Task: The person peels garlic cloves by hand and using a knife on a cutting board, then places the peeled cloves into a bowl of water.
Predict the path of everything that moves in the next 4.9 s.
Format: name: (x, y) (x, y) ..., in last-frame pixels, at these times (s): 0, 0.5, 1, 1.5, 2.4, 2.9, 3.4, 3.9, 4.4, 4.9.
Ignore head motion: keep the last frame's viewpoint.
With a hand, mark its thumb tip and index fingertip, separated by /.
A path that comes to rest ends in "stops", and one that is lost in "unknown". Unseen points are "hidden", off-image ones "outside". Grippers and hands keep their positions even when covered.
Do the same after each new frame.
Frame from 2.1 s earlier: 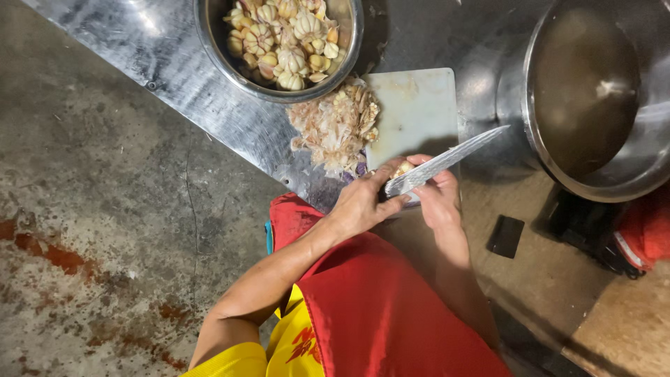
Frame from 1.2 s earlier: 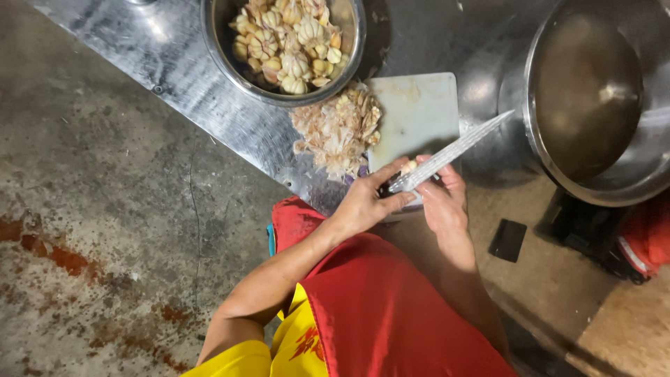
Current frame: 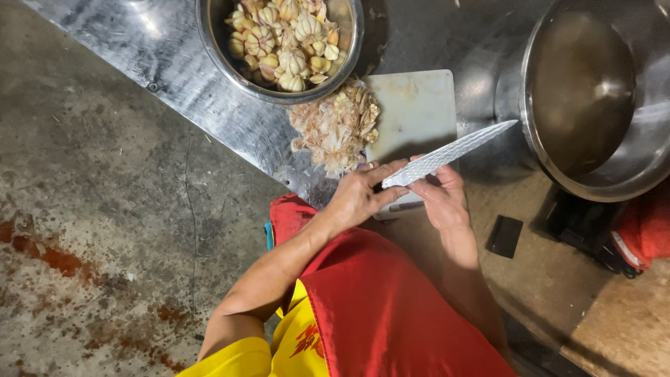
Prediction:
long knife with wooden handle: (424, 167) (429, 172) (412, 163) (375, 166) (413, 162) (426, 168) (393, 160) (423, 166) (431, 172) (381, 133)
left hand: (402, 195)/(402, 165) (404, 203)/(406, 166) (396, 191)/(397, 164) (382, 162)/(384, 143) (401, 188)/(399, 157) (406, 198)/(403, 165) (391, 178)/(392, 156) (405, 191)/(406, 166) (402, 201)/(405, 159) (375, 158)/(372, 138)

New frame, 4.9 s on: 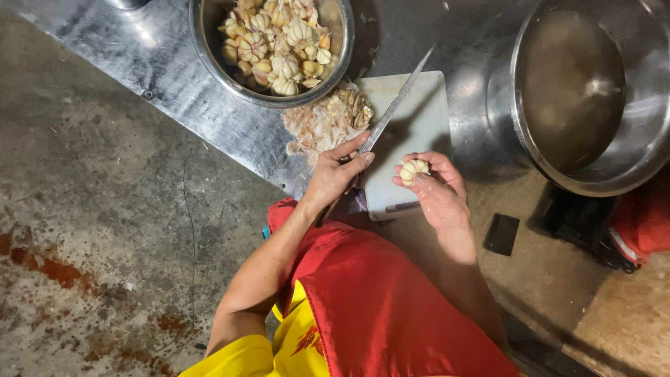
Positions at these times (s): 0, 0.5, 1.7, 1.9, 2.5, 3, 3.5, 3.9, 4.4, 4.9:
long knife with wooden handle: (377, 133) (359, 170) (388, 196) (368, 205) (377, 158) (378, 172) (383, 170) (389, 161) (370, 172) (356, 155)
pale garlic bulb: (414, 172) (379, 84) hidden hidden hidden hidden hidden hidden hidden hidden
brownish garlic bulb: hidden hidden hidden (557, 129) (405, 155) (396, 156) (397, 157) (397, 156) (406, 157) (399, 156)
left hand: (371, 158)/(368, 139) (363, 159)/(365, 161) (364, 219)/(377, 199) (349, 221)/(365, 204) (355, 188)/(354, 183) (346, 202)/(348, 191) (355, 195)/(354, 187) (375, 178)/(370, 172) (343, 192)/(344, 187) (346, 180)/(348, 163)
right hand: (419, 176)/(420, 157) (393, 111)/(412, 68) (523, 154)/(532, 132) (534, 135)/(554, 109) (401, 168)/(409, 144) (394, 163)/(400, 149) (398, 163)/(402, 150) (397, 165)/(404, 151) (404, 164)/(408, 153) (405, 167)/(404, 145)

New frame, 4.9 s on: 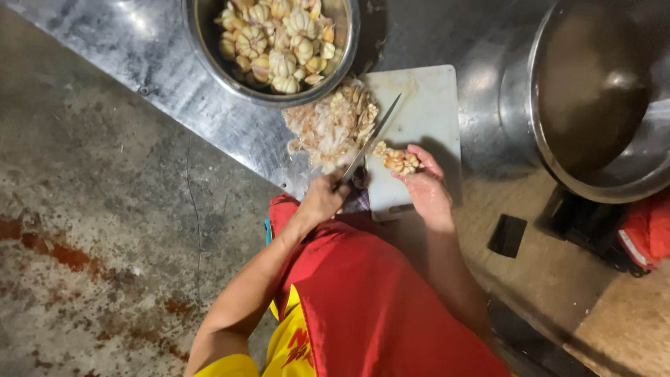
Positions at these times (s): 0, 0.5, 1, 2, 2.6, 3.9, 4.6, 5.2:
long knife with wooden handle: (357, 160) (372, 133) (356, 132) (398, 179) (361, 135) (402, 181) (357, 152) (321, 122)
brownish garlic bulb: (403, 162) (397, 177) (419, 170) (423, 179) (421, 180) (415, 186) (403, 181) (387, 148)
garlic root-end slice: (380, 150) (387, 162) (372, 151) (336, 123) stops
left hand: (346, 187)/(349, 169) (387, 167)/(387, 156) (356, 154)/(350, 115) (393, 189)/(408, 174) (355, 147)/(361, 128) (397, 200)/(401, 175) (356, 159)/(371, 154) (314, 158)/(340, 142)
right hand: (409, 174)/(409, 150) (399, 180)/(398, 160) (428, 180)/(427, 159) (429, 183)/(437, 163) (429, 186)/(433, 160) (415, 182)/(415, 164) (405, 168)/(400, 158) (379, 139)/(377, 124)

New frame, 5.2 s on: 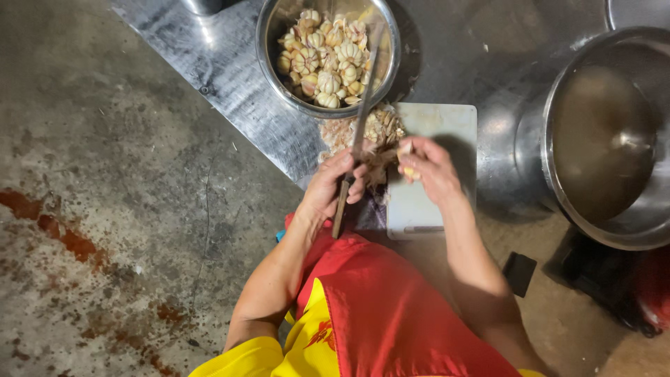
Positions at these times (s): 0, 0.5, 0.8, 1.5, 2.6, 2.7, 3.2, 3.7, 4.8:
long knife with wooden handle: (359, 131) (352, 144) (346, 144) (411, 142) (432, 164) (430, 160) (416, 165) (399, 173) (438, 168)
brownish garlic bulb: (409, 164) (404, 125) (396, 104) (414, 146) (433, 168) (434, 167) (428, 163) (421, 165) (429, 163)
left hand: (350, 160)/(372, 151) (345, 161)/(358, 146) (349, 160)/(357, 154) (392, 178)/(393, 153) (413, 194)/(412, 161) (412, 192)/(412, 162) (402, 184)/(412, 168) (396, 181)/(407, 169) (413, 200)/(414, 167)
right hand: (403, 156)/(401, 144) (418, 127)/(408, 99) (396, 120)/(397, 87) (418, 160)/(415, 132) (423, 175)/(434, 155) (422, 175)/(433, 155) (421, 170)/(425, 152) (420, 171)/(421, 155) (431, 176)/(438, 154)

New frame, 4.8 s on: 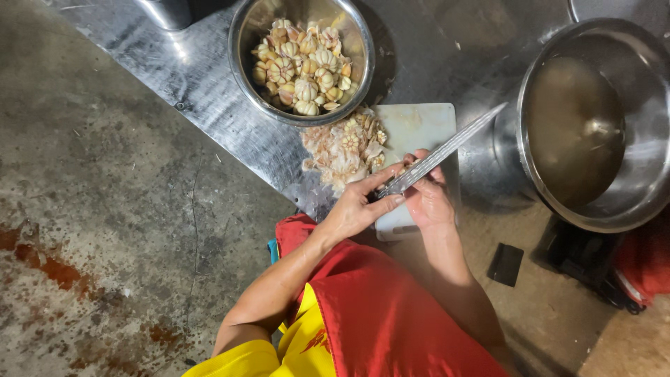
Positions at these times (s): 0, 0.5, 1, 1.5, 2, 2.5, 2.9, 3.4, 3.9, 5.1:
long knife with wooden handle: (421, 169) (400, 170) (347, 167) (329, 159) (348, 108) (379, 107) (393, 135) (384, 144) (439, 167) (437, 155)
brownish garlic bulb: (412, 164) (411, 166) (387, 121) (362, 72) (366, 96) (374, 105) (408, 138) (440, 173) (425, 164) (437, 167)
left hand: (399, 201)/(399, 169) (387, 187)/(397, 170) (349, 167)/(353, 154) (331, 173)/(334, 158) (348, 137)/(339, 111) (372, 147)/(357, 112) (385, 157)/(387, 134) (386, 151)/(394, 142) (424, 193)/(419, 154) (420, 185)/(417, 151)
right hand: (415, 177)/(420, 155) (405, 175)/(406, 156) (390, 133)/(386, 108) (370, 72)/(373, 58) (363, 108)/(360, 82) (378, 128)/(376, 99) (406, 150)/(411, 128) (449, 178)/(445, 163) (432, 177)/(434, 156) (430, 175)/(438, 158)

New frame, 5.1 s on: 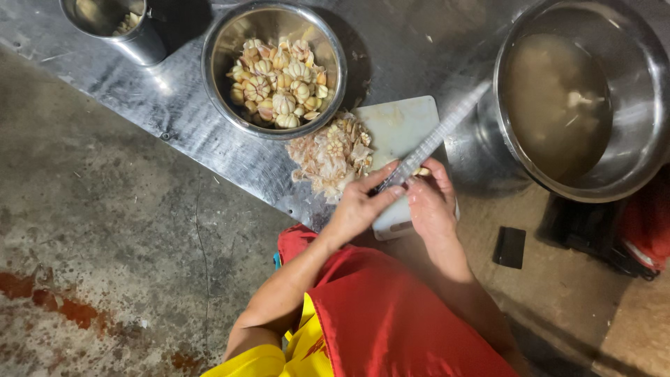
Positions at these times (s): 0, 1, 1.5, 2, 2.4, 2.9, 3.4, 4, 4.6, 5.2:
long knife with wooden handle: (415, 161) (340, 160) (395, 183) (419, 185) (422, 182) (395, 187) (354, 169) (317, 167) (360, 178) (343, 190)
brownish garlic bulb: (420, 172) (412, 175) (410, 191) (405, 186) (403, 188) (408, 195) (405, 181) (372, 178) (374, 185) hidden
left hand: (402, 193)/(395, 160) (338, 176)/(336, 151) (382, 206)/(385, 176) (394, 220)/(391, 180) (398, 217)/(398, 179) (386, 205)/(397, 187) (354, 176)/(367, 171) (313, 185)/(320, 180) (350, 196)/(355, 176) (342, 196)/(344, 208)
right hand: (414, 180)/(420, 162) (427, 179)/(414, 163) (421, 182)/(408, 170) (415, 186)/(405, 176) (410, 192)/(406, 185) (417, 189)/(400, 185) (410, 174)/(400, 164) (364, 184)/(360, 169) (376, 179)/(366, 177) (326, 93)/(353, 66)

